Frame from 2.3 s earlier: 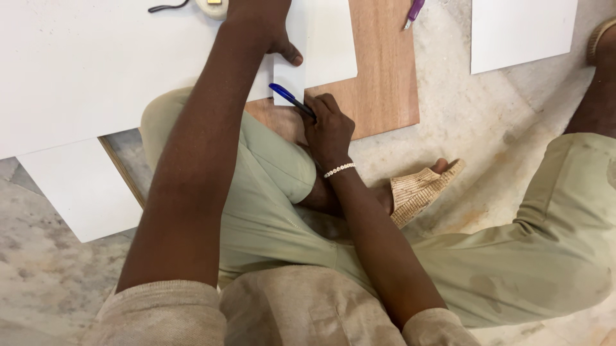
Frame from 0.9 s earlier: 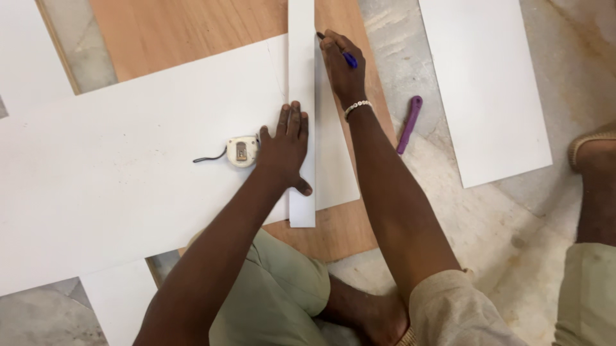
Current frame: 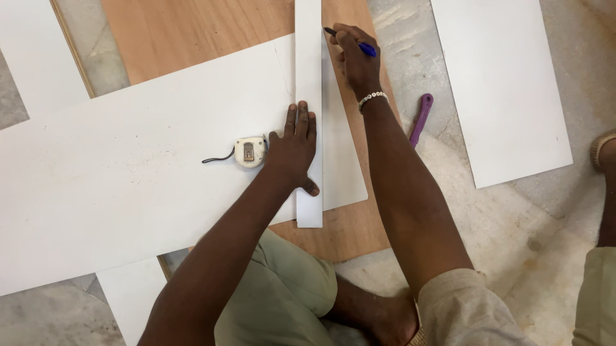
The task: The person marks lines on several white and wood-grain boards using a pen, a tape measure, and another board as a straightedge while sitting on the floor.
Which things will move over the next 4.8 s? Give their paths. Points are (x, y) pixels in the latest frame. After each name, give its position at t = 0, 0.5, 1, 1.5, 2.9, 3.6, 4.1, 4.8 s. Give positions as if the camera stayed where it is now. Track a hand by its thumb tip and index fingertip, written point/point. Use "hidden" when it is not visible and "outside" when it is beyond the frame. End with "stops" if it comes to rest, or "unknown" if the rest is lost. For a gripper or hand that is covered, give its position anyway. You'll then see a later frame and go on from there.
blue and black pen: (352, 41) (352, 51) (350, 88) (349, 142) (346, 220) (346, 225) (345, 226) (381, 233)
short narrow white board strip: (309, 98) (310, 101) (310, 102) (309, 109) (313, 134) (313, 132) (310, 124) (309, 104)
left hand: (314, 197)/(309, 113) (312, 198)/(309, 114) (312, 197)/(309, 115) (311, 195)/(309, 115) (312, 189)/(308, 107) (311, 190)/(310, 108) (311, 186)/(310, 103) (335, 156)/(308, 100)
right hand: (341, 35)/(336, 28) (342, 45)/(334, 40) (340, 84)/(332, 81) (337, 137)/(332, 128) (335, 216)/(329, 203) (337, 223)/(330, 208) (334, 222)/(330, 207) (361, 225)/(360, 220)

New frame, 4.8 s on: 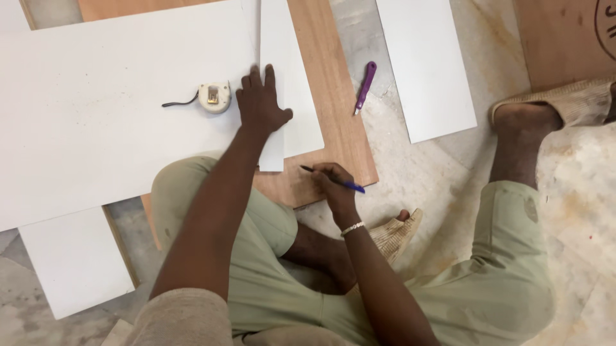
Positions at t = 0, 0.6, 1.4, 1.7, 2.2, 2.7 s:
blue and black pen: (333, 179) (349, 176) (341, 160) (347, 157) (338, 133) (334, 113)
short narrow white board strip: (272, 65) (206, 46) (153, 51) (153, 51) (189, 46) (135, 29)
white tape measure: (214, 96) (214, 96) (214, 96) (217, 102) (212, 104) (287, 117)
left hand: (291, 120)/(269, 67) (213, 41)/(178, 19) (243, 92)/(212, 64) (245, 120)/(229, 92) (243, 101)/(223, 100) (311, 139)/(298, 115)
right hand: (317, 173)/(315, 170) (334, 169)/(329, 167) (323, 153)/(318, 160) (337, 147)/(327, 159) (320, 134)/(308, 129) (316, 120)/(310, 122)

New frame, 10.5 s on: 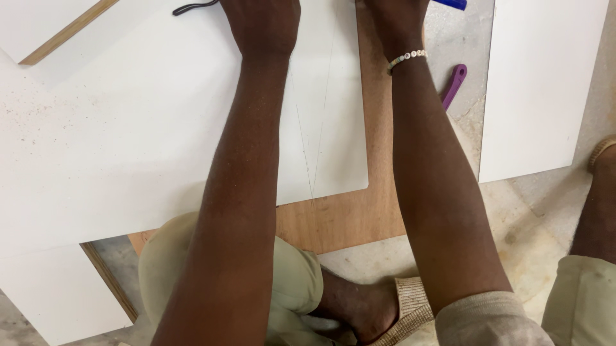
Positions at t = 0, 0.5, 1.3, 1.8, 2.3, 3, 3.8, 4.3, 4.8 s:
blue and black pen: hidden hidden (413, 93) (417, 29) (393, 32) (431, 25) (410, 23) outside outside
white tape measure: hidden hidden (278, 24) (313, 56) (312, 63) (309, 51) (304, 48) (285, 39) (293, 38)

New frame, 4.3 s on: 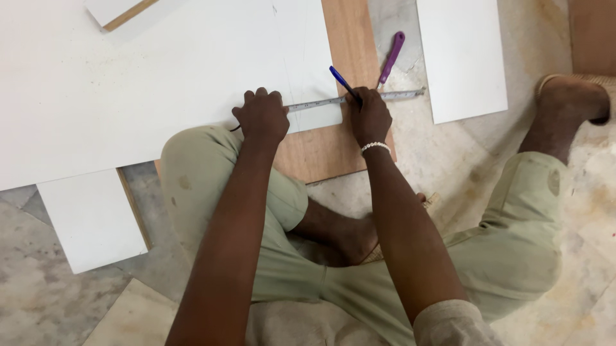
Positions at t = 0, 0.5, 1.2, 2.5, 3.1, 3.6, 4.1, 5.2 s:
blue and black pen: (346, 85) (344, 83) (348, 84) (392, 98) (353, 85) (359, 87) (356, 87) (393, 101)
right hand: (347, 96)/(352, 97) (346, 94)/(351, 93) (346, 96)/(350, 93) (383, 83)/(366, 102) (352, 104)/(355, 94) (357, 109)/(362, 89) (358, 101)/(361, 92) (399, 83)/(370, 94)

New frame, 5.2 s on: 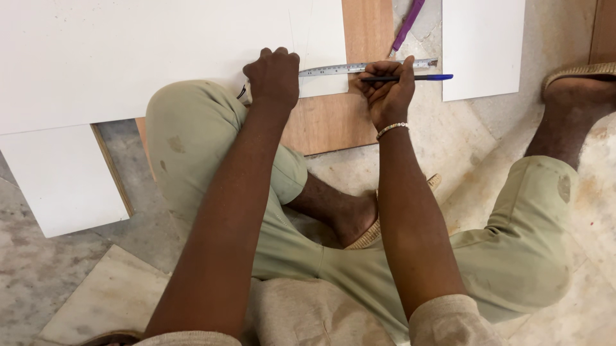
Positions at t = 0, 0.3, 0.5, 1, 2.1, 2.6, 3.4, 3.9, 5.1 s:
blue and black pen: (406, 78) (378, 75) (353, 82) (348, 84) (347, 83) (347, 82) (348, 81) (349, 81) (479, 81)
white tape measure: (270, 78) (271, 78) (271, 77) (270, 78) (270, 79) (271, 78) (270, 80) (271, 80) (306, 97)
left hand: (284, 78)/(288, 74) (284, 79)/(288, 77) (284, 77)/(289, 74) (284, 79)/(287, 76) (285, 79)/(289, 75) (285, 81)/(289, 76) (286, 79)/(291, 75) (286, 78)/(290, 74) (327, 92)/(325, 94)
right hand: (416, 58)/(382, 66) (370, 54)/(349, 68) (318, 77)/(328, 75) (314, 81)/(324, 80) (313, 81)/(322, 78) (314, 80)/(323, 78) (314, 81)/(322, 79) (315, 81)/(323, 79) (444, 72)/(449, 55)

